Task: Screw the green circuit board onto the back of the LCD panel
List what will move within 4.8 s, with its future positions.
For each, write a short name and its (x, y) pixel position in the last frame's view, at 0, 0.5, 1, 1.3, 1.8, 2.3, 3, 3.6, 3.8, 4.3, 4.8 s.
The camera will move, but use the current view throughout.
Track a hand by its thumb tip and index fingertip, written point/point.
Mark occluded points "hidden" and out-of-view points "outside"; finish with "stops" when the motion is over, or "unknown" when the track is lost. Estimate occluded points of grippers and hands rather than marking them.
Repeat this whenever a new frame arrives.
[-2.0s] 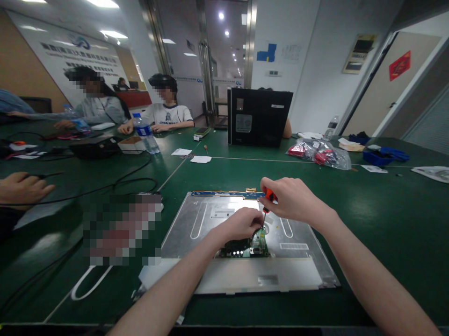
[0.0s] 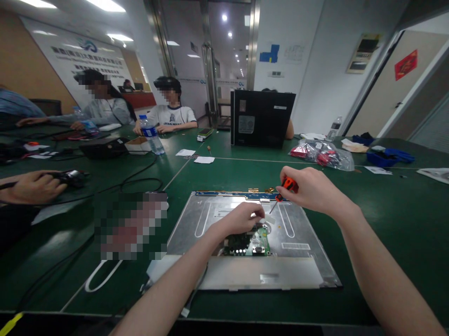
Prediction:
orange and black screwdriver: (283, 192) (289, 194) (296, 197) (295, 198) (294, 197) (294, 198) (294, 199) (298, 208) (292, 213) stops
left hand: (259, 219)/(263, 221) (223, 212)/(224, 211) (234, 213)/(239, 217) (269, 247)/(274, 249) (267, 257)/(272, 255) (265, 253)/(270, 254) (267, 253)/(272, 253) (267, 251)/(271, 256) (267, 251)/(271, 256) (266, 253)/(272, 256) (268, 249)/(271, 254)
right hand: (279, 189)/(284, 185) (285, 195)/(291, 192) (294, 196)/(298, 196) (293, 197)/(297, 196) (291, 199)/(296, 196) (291, 200)/(296, 197) (291, 200)/(295, 198) (299, 195)/(300, 200) (290, 202)/(293, 205) (289, 204)/(293, 206) (287, 205)/(292, 208)

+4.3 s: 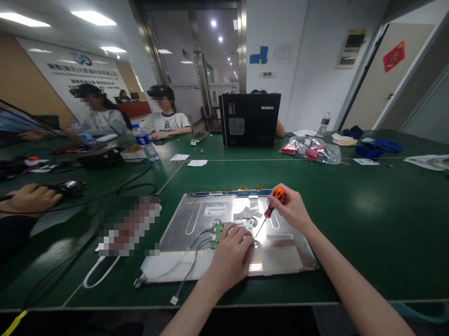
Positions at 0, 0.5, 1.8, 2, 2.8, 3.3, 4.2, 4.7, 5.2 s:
orange and black screwdriver: (271, 207) (271, 209) (269, 211) (269, 213) (263, 217) (259, 217) stops
right hand: (267, 198)/(273, 200) (265, 199)/(271, 202) (262, 209)/(268, 207) (262, 211)/(267, 208) (259, 220)/(255, 202) (258, 225)/(250, 201) (255, 225)/(249, 202) stops

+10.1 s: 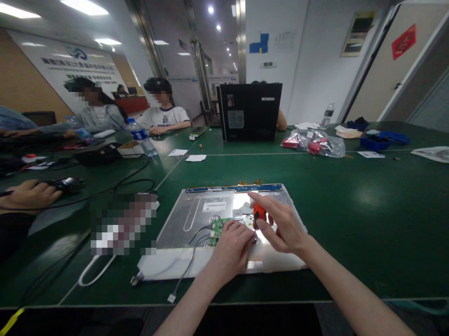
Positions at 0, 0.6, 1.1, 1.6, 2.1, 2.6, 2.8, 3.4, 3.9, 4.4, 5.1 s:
left hand: (251, 239)/(255, 244) (250, 240)/(257, 242) (252, 241)/(257, 240) (252, 237)/(256, 240) (254, 234)/(256, 234) (253, 234)/(258, 240) (252, 234)/(258, 240) (250, 232)/(256, 235) stops
right hand: (257, 223)/(248, 196) (256, 218)/(248, 196) (254, 220)/(247, 199) (253, 222)/(243, 203) (253, 220)/(245, 202) (255, 224)/(246, 203) (257, 222)/(246, 201) (250, 221)/(245, 200) (246, 203)/(254, 205) (235, 206)/(251, 211) (241, 225)/(242, 210)

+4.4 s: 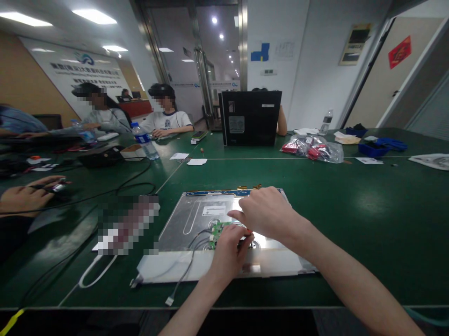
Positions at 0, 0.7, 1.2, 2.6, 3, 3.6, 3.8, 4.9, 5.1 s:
right hand: (234, 210)/(250, 215) (239, 228)/(241, 213) (243, 224)/(247, 212) (246, 220)/(247, 215) (247, 220)/(246, 215) (242, 225)/(245, 214) (238, 218)/(250, 217) (245, 226)/(244, 209) (238, 215)/(246, 207)

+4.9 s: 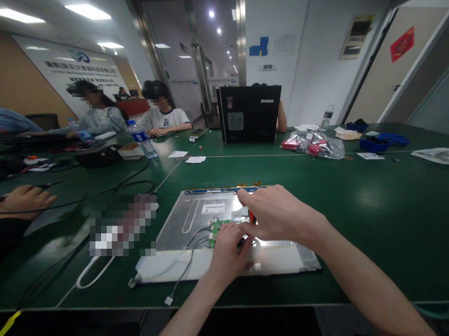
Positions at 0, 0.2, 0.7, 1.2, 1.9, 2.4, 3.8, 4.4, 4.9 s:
left hand: (251, 235)/(252, 239) (251, 235)/(254, 236) (251, 235)/(254, 236) (251, 235)/(254, 236) (248, 238)/(253, 236) (246, 247)/(252, 236) (250, 243)/(251, 242) (252, 241)/(252, 243) (249, 245)/(255, 241)
right hand: (245, 225)/(243, 207) (237, 214)/(246, 205) (243, 217)/(243, 206) (246, 222)/(242, 207) (245, 217)/(243, 207) (248, 220)/(245, 207) (246, 215)/(244, 210) (242, 213)/(245, 209) (249, 225)/(245, 210)

